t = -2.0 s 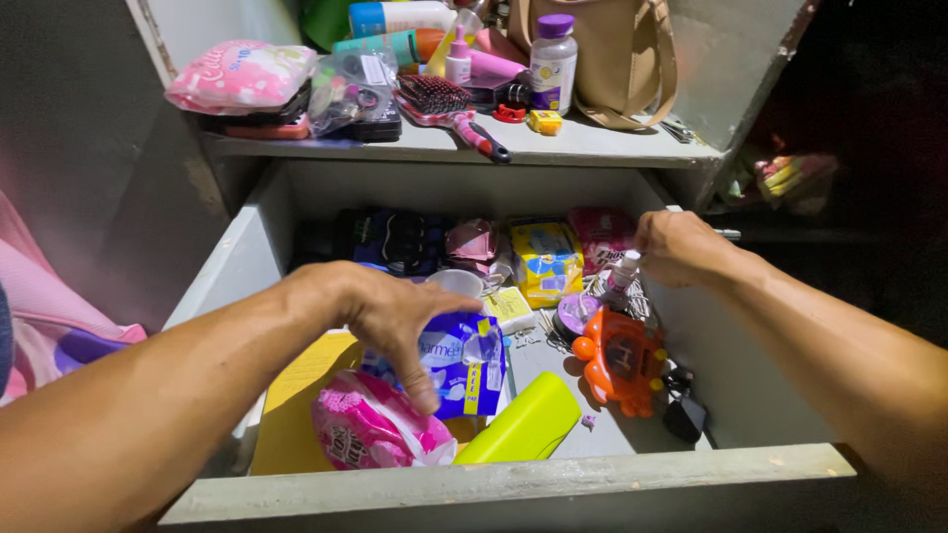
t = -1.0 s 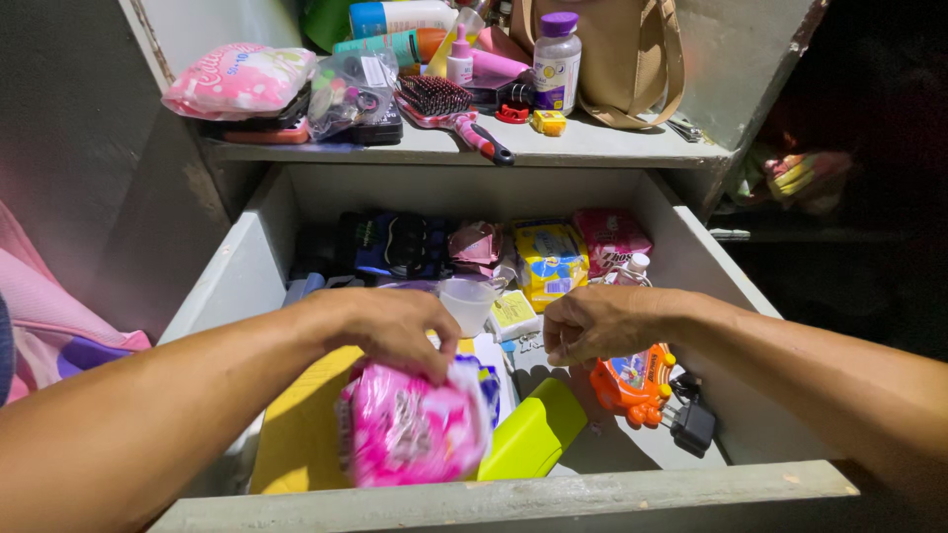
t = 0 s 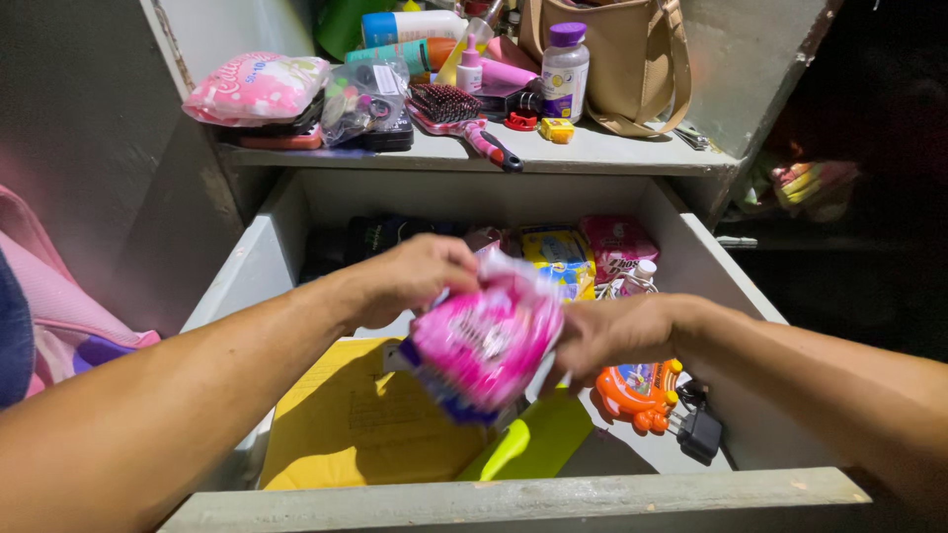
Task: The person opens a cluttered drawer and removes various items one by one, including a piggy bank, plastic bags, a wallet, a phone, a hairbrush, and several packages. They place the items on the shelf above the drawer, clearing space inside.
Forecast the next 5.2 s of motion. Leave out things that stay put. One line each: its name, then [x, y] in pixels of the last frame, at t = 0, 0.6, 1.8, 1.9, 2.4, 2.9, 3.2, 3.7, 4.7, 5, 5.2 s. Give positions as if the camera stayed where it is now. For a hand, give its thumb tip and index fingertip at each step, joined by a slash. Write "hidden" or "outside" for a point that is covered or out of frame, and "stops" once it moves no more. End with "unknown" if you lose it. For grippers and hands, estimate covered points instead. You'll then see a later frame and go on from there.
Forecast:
opened pink Those Days pad pack: [489, 335] [520, 203] [509, 42] [509, 40] [448, 28] [436, 32] [439, 33] [473, 14] outside [311, 17] [309, 28]
blue pad pack: [452, 388] [493, 294] [493, 115] [492, 115] [447, 95] [449, 95] [455, 102] [472, 92] [321, 30] [316, 63] [313, 68]
left hand: [474, 293]/[477, 288] [463, 168]/[462, 171] [437, 184]/[429, 192] [437, 187]/[429, 193] [442, 195]/[436, 198] [444, 208]/[436, 201] [441, 213]/[433, 203] [432, 174]/[424, 162] [287, 88]/[282, 107] [295, 96]/[289, 112] [300, 104]/[290, 118]
right hand: [559, 376]/[511, 362] [535, 252]/[520, 200] [533, 56]/[578, 77] [525, 50]/[572, 59] [484, 42]/[499, 41] [461, 92]/[496, 61] [449, 2]/[489, 43] [489, 29]/[486, 39] outside [321, 25]/[344, 18] [322, 36]/[345, 45]

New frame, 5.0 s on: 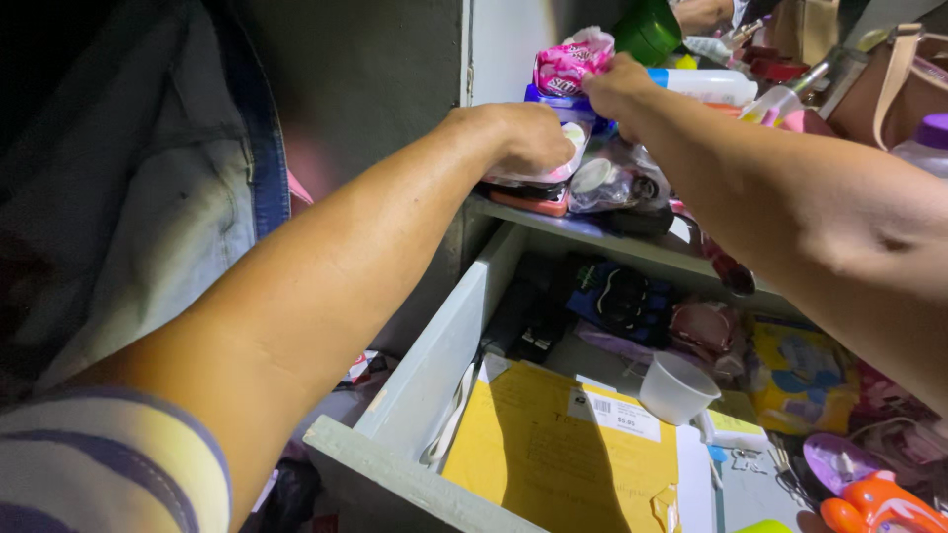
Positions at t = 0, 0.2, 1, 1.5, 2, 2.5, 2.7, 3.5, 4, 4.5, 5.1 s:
opened pink Those Days pad pack: [572, 64] [566, 74] [606, 70] stops
blue pad pack: [563, 108] [559, 113] [621, 121] stops
yellow pad pack: [800, 379] [800, 379] [800, 379] [800, 379] [815, 410] [825, 399] [852, 393] [942, 475] outside [941, 497] outside
translucent plastic cup: [677, 389] [677, 389] [677, 389] [677, 389] hidden hidden hidden [672, 415] [769, 383] [868, 247] outside
left hand: [553, 153]/[538, 164] [553, 160]/[535, 167] [682, 240]/[671, 233] [605, 431]/[579, 396] [843, 411]/[818, 406] [837, 396]/[804, 384] [886, 404]/[850, 392] [743, 424]/[708, 355] [762, 439]/[829, 332] [850, 301]/[848, 236] outside
right hand: [583, 74]/[605, 66] [580, 85]/[598, 93] [843, 175]/[835, 190] [878, 451]/[875, 453] outside outside outside outside outside outside/[944, 462] outside

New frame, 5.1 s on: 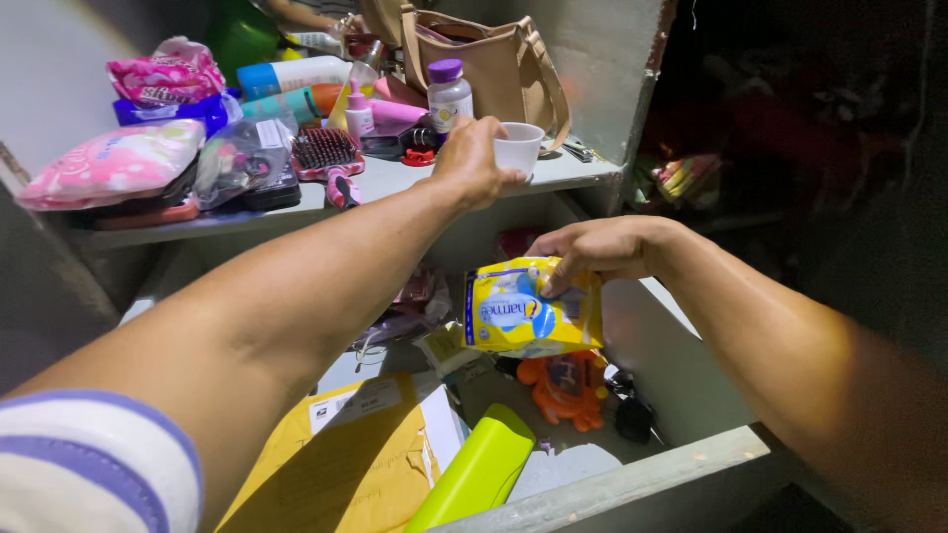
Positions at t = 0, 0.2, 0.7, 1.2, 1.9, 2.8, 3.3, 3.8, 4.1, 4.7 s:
yellow pad pack: [533, 306] [528, 286] [304, 110] [63, 90] [70, 99] stops
full pink Those Days pad pack: [518, 241] [518, 241] [518, 241] [518, 241] [518, 241] [506, 262] [444, 298] [364, 340] [283, 364] [257, 316]
crumpled light pink packet: [419, 292] [419, 292] [419, 292] [419, 292] [419, 292] [419, 292] [419, 292] [419, 292] [419, 292] [399, 301]
left hand: [522, 180]/[500, 137] [496, 169]/[479, 108] [197, 122]/[144, 103] [131, 178]/[112, 151] [347, 354]/[352, 340] [386, 374]/[376, 350] [433, 357]/[380, 255] [325, 399]/[386, 341] [260, 397]/[287, 372] [264, 345]/[261, 333]
right hand: [547, 292]/[527, 281] [552, 270]/[521, 256] [355, 87]/[355, 109] [141, 103]/[132, 104] [449, 347]/[450, 345] [497, 290]/[517, 279] [462, 245]/[452, 276] [441, 237]/[424, 293] [421, 276]/[442, 274] [385, 305]/[394, 309]

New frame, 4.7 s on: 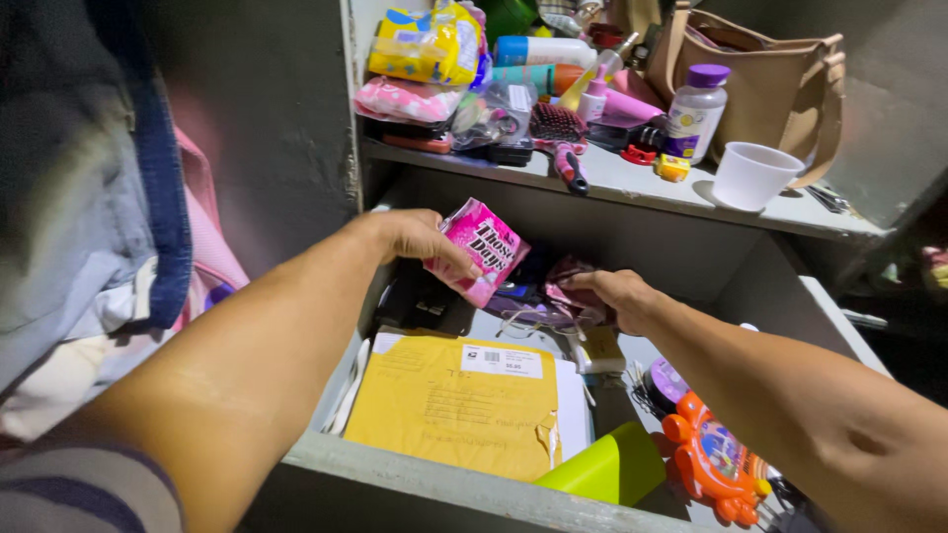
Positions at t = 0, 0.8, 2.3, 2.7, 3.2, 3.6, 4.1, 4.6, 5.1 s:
full pink Those Days pad pack: [477, 252] [519, 253] [502, 191] [491, 133] [458, 66] [450, 73] [465, 98] [496, 72] [509, 49]
crumpled light pink packet: [575, 286] [607, 291] [623, 136] [647, 133] stops
blue and black knuckle glove: [521, 284] [553, 294] [571, 280] [603, 213] [580, 171] [599, 88] [573, 124] hidden hidden
left hand: [471, 278]/[465, 268] [513, 262]/[503, 252] [453, 192]/[502, 198] [423, 132]/[500, 126] [395, 67]/[497, 80] [396, 61]/[496, 101] [448, 82]/[469, 136] [465, 65]/[477, 107] [467, 146]/[448, 111]
right hand: [564, 284]/[569, 291] [610, 303]/[608, 279] [640, 134]/[698, 110] [623, 152]/[578, 174] [619, 127]/[595, 125] [646, 66]/[628, 66] [609, 109]/[608, 77] [519, 67]/[532, 78] [537, 8]/[531, 44]

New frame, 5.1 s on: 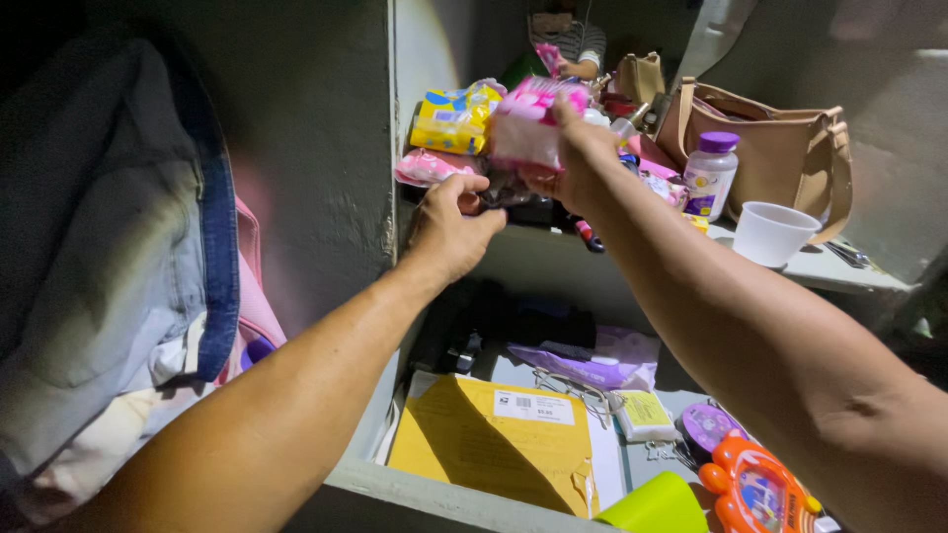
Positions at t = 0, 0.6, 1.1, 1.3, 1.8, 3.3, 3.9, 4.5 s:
lime green plastic case: [655, 508] [655, 508] [655, 508] [655, 508] [655, 508] [655, 508] [622, 461] [655, 356]
left hand: [500, 214]/[482, 184] [499, 229]/[495, 174] [503, 218]/[502, 191] [512, 248]/[509, 235] [516, 340]/[507, 314] [510, 486]/[524, 415] [530, 426]/[534, 372] [628, 339]/[642, 361]
right hand: [560, 96]/[554, 124] [556, 112]/[553, 139] [568, 132]/[561, 146] [594, 165]/[590, 174] [686, 342]/[691, 343] [699, 531]/[647, 460] [669, 501]/[629, 460] [654, 388]/[615, 354]

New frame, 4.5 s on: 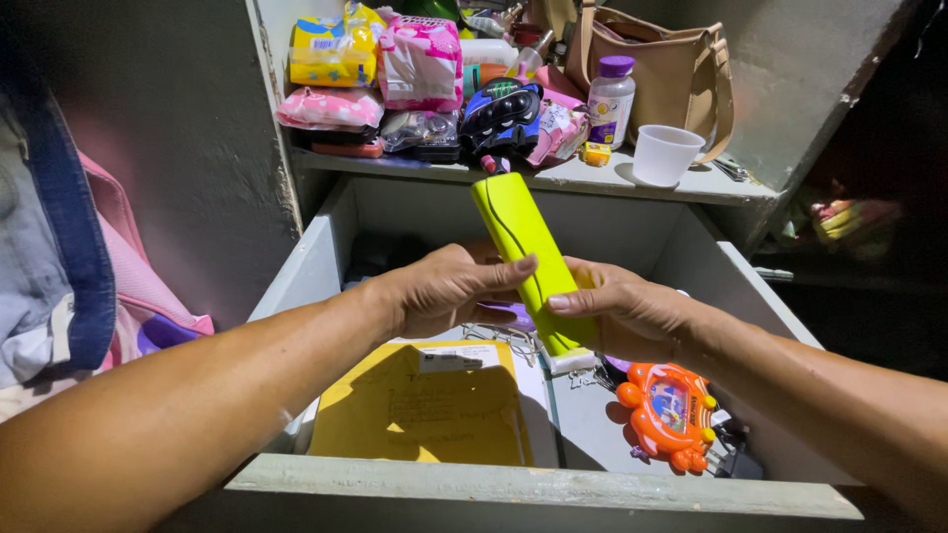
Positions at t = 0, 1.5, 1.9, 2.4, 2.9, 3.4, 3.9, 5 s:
lime green plastic case: [533, 266] [763, 131] [764, 126] [755, 129] stops
orange crab-shaped toy: [668, 412] [668, 412] [668, 412] [668, 412] [668, 412] [664, 424] [652, 437] [646, 450]
yellow padded envelope: [419, 404] [419, 404] [419, 404] [419, 404] [419, 404] [419, 404] [428, 402] [452, 404]
left hand: [526, 260]/[545, 281] [588, 321]/[581, 296] [565, 332]/[555, 304] [460, 364]/[456, 329] [480, 374]/[474, 335] [506, 399]/[502, 358] [434, 419]/[439, 333] [460, 396]/[477, 385]
right hand: [552, 303]/[519, 278] [744, 155]/[792, 134] [746, 142]/[795, 138] [726, 176]/[752, 158] [690, 423]/[635, 354] [676, 455]/[650, 358] [655, 453]/[641, 390] [619, 426]/[617, 391]

